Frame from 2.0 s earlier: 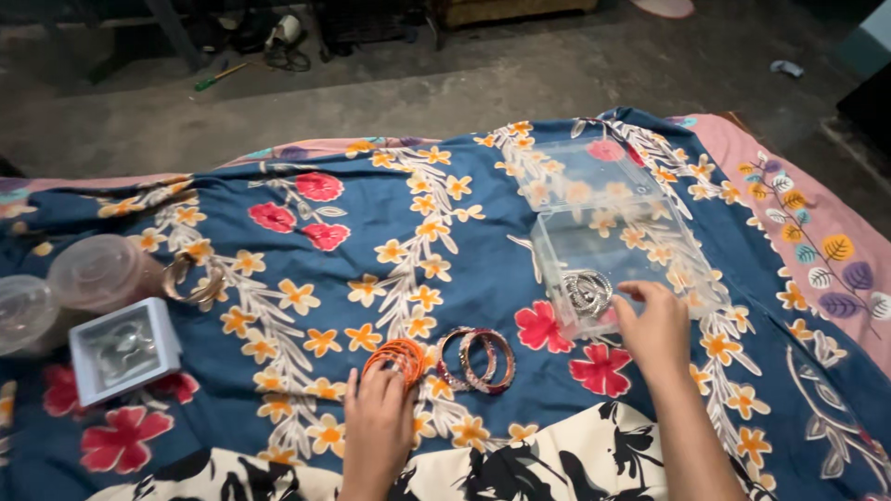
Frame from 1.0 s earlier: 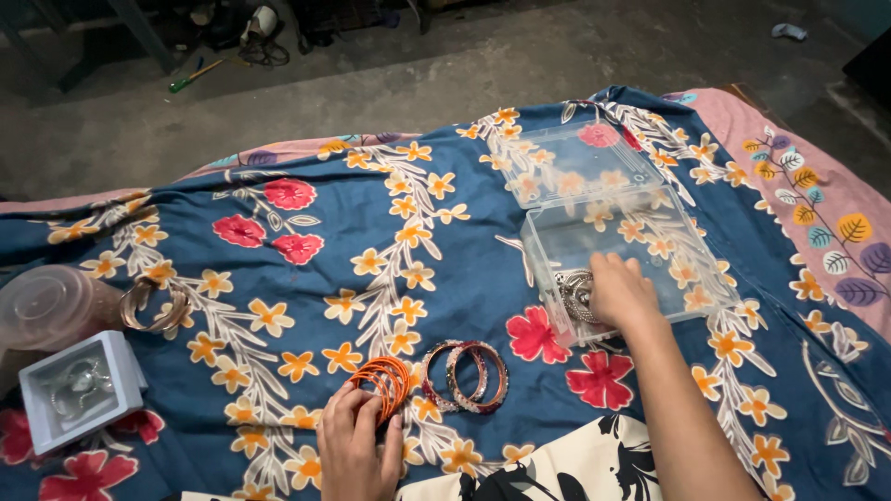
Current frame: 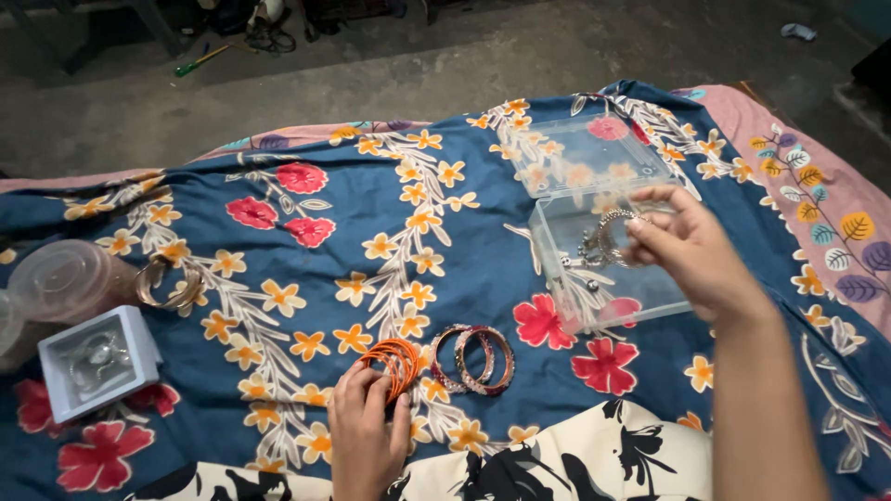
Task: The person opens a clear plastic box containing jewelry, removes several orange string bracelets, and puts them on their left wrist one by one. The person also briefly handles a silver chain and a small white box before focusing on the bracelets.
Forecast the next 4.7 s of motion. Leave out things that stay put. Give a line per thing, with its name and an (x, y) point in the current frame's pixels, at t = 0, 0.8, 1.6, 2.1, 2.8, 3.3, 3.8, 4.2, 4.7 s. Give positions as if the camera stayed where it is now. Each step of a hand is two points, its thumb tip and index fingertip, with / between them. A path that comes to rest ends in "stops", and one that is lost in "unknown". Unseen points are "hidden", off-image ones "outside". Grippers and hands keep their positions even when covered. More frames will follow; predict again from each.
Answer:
bunch of silver bangles: (607, 239) (654, 308) (143, 497) (48, 462) (26, 425) stops
red, white and green beaded bangle: (484, 359) (484, 359) (484, 359) (484, 359) (484, 359) (484, 359) (484, 359) (470, 338) (430, 339)
left hand: (403, 401)/(388, 381) (407, 407)/(389, 385) (166, 497)/(151, 445) (24, 455)/(34, 453) (141, 443)/(89, 396) outside/(235, 462) (263, 475)/(262, 440) (336, 407)/(339, 387) (383, 366)/(399, 360)
right hand: (635, 228)/(630, 204) (650, 312)/(654, 293) outside/(44, 492) outside/(133, 464) outside/(232, 490) outside/(403, 462) (408, 449)/(393, 413) (431, 389)/(433, 358) (428, 381)/(434, 366)

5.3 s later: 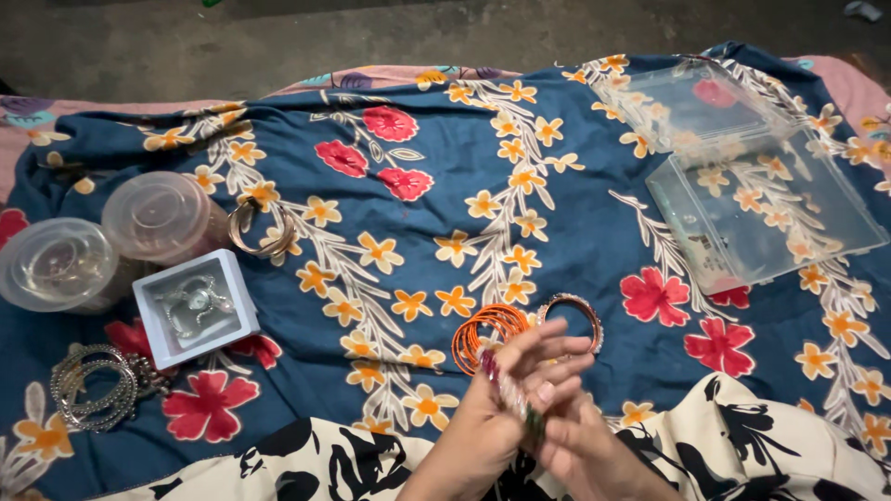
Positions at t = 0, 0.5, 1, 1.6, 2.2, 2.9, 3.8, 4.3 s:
red, white and green beaded bangle: (511, 397) (500, 423) (387, 493) (393, 483) (398, 476) (388, 476) (389, 484) (390, 484)
thin orange bangle: hidden hidden hidden hidden (498, 339) (490, 345) (515, 375) (497, 405)
left hand: (556, 383)/(564, 320) (545, 390)/(565, 329) (468, 322)/(457, 280) (465, 320)/(458, 294) (465, 323)/(473, 324) (478, 325)/(501, 357) (520, 362)/(560, 339) (532, 376)/(563, 340)
right hand: (550, 426)/(517, 369) (544, 485)/(495, 390) (498, 432)/(496, 389) (510, 375)/(509, 360) (525, 353)/(530, 345) (507, 371)/(505, 315) (551, 392)/(522, 380) (529, 414)/(484, 393)

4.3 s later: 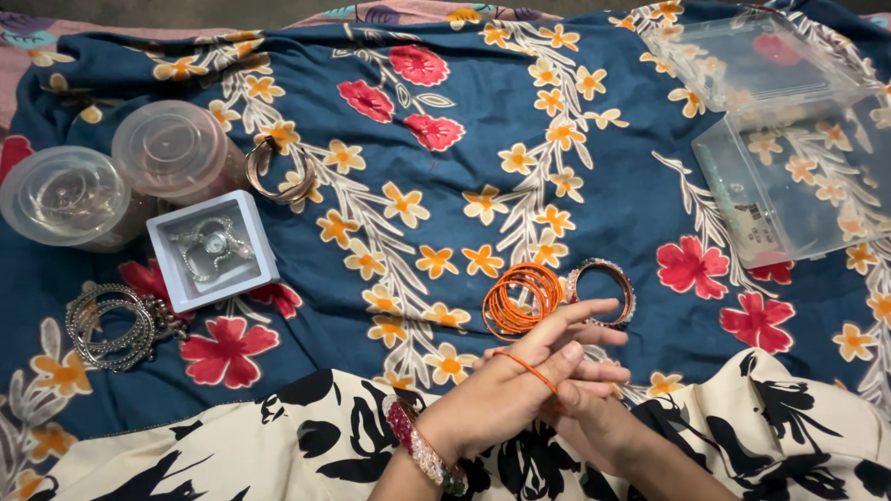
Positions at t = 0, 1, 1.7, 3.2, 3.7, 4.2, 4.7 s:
red, white and green beaded bangle: (423, 448) (443, 458) (447, 465) (400, 484) (400, 482) (404, 481) (410, 484)
thin orange bangle: (526, 372) (515, 387) (456, 447) (427, 469) (419, 467) (424, 466) (430, 469)
left hand: (579, 346)/(612, 310) (565, 304)/(584, 268) (563, 283)/(556, 243) (521, 302)/(495, 290) (528, 298)/(525, 287) (547, 294)/(533, 307) (551, 304)/(579, 298)
right hand: (564, 383)/(509, 358) (560, 396)/(475, 364) (496, 483)/(431, 422) (551, 332)/(567, 328) (518, 358)/(537, 321) (534, 355)/(532, 324) (565, 342)/(551, 316)

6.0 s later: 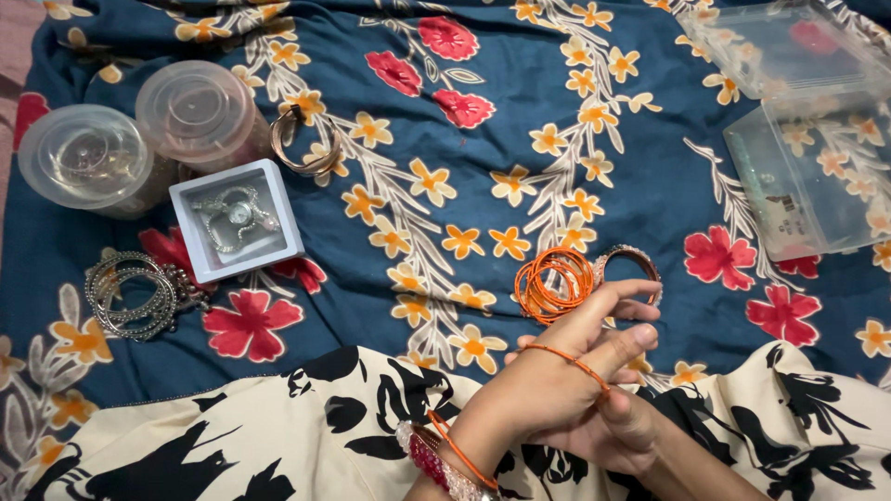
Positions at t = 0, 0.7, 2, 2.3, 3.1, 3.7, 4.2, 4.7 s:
red, white and green beaded bangle: (439, 469) (407, 492) (407, 478) (409, 480) (396, 474) (398, 475) stops
thin orange bangle: (568, 366) (474, 476) hidden hidden hidden hidden hidden hidden
left hand: (646, 337)/(655, 293) (624, 299)/(622, 270) (523, 263)/(528, 254) (548, 276)/(548, 263) (522, 263)/(526, 249) (522, 258)/(532, 251) (560, 276)/(568, 280) (562, 278)/(571, 290)
right hand: (616, 397)/(525, 344) (538, 475)/(452, 415) (518, 460)/(528, 455) (492, 476)/(509, 457) (592, 329)/(585, 317) (587, 305)/(592, 298) (576, 312)/(579, 302) (570, 320)/(577, 264)

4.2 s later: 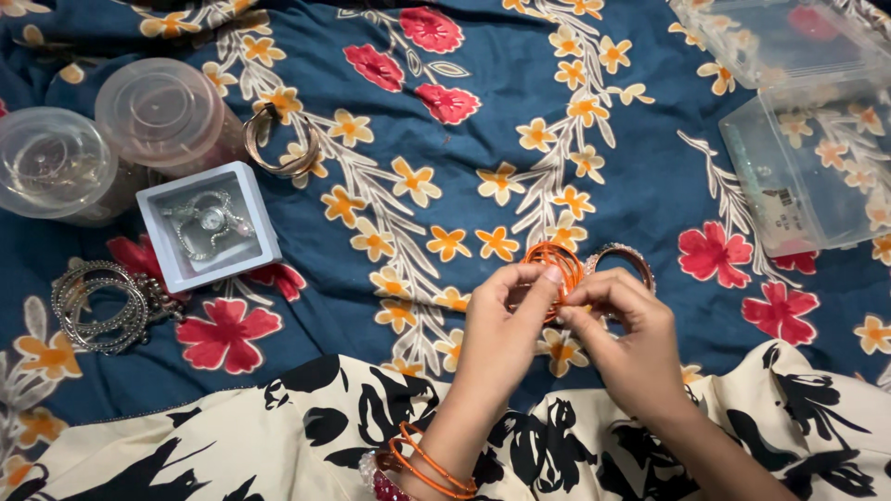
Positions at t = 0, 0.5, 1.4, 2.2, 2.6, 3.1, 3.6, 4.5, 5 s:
red, white and green beaded bangle: (386, 482) (390, 481) (382, 478) (369, 474) (376, 475) (393, 480) (400, 482) (371, 488) (373, 485)
thin orange bangle: (555, 289) (560, 280) (560, 284) (547, 356) (555, 365) (481, 418) (478, 461) (435, 453) hidden
left hand: (550, 275)/(559, 278) (552, 277)/(562, 289) (558, 283)/(589, 283) (600, 351)/(645, 306) (635, 341)/(647, 285) (621, 305)/(610, 263) (595, 276)/(590, 244) (505, 252)/(514, 240) (521, 257)/(523, 247)
right hand: (566, 311)/(570, 301) (560, 319)/(568, 261) (582, 312)/(562, 278) (585, 403)/(543, 339) (581, 408)/(535, 343) (527, 465)/(473, 356) (504, 478)/(448, 401) (570, 307)/(571, 293) (587, 295)/(586, 285)

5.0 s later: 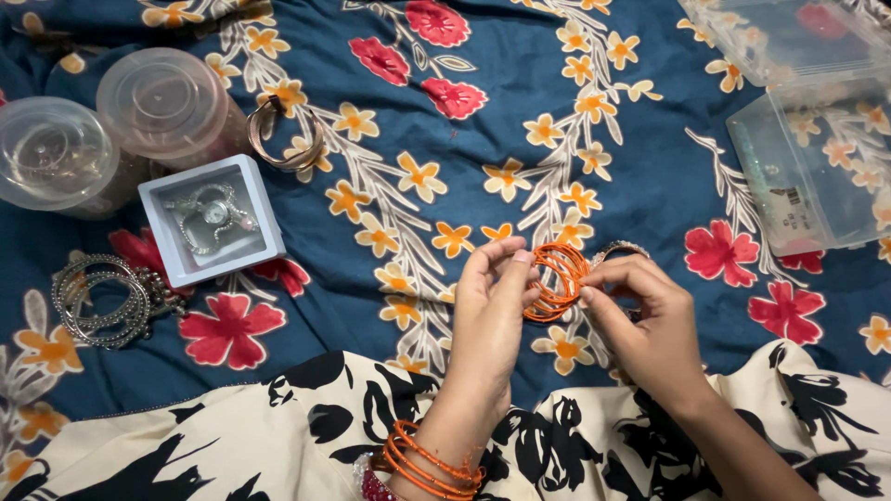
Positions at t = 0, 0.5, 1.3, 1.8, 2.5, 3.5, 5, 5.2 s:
red, white and green beaded bangle: (373, 483) (377, 482) (379, 483) (383, 483) (381, 486) (427, 463) (424, 449) (425, 450)
thin orange bangle: (557, 280) (557, 285) (571, 292) (547, 325) (548, 355) (448, 432) hidden hidden
left hand: (522, 255)/(524, 244) (539, 259)/(561, 271) (570, 292)/(608, 265) (588, 303)/(604, 259) (604, 324)/(648, 286) (523, 244)/(535, 224) (514, 244)/(520, 226) (519, 247)/(523, 229)
right hand: (588, 293)/(587, 282) (574, 314)/(580, 302) (595, 310)/(571, 290) (592, 341)/(525, 312) (598, 373)/(506, 337) outside/(454, 415) (567, 302)/(570, 295) (570, 297)/(572, 294)

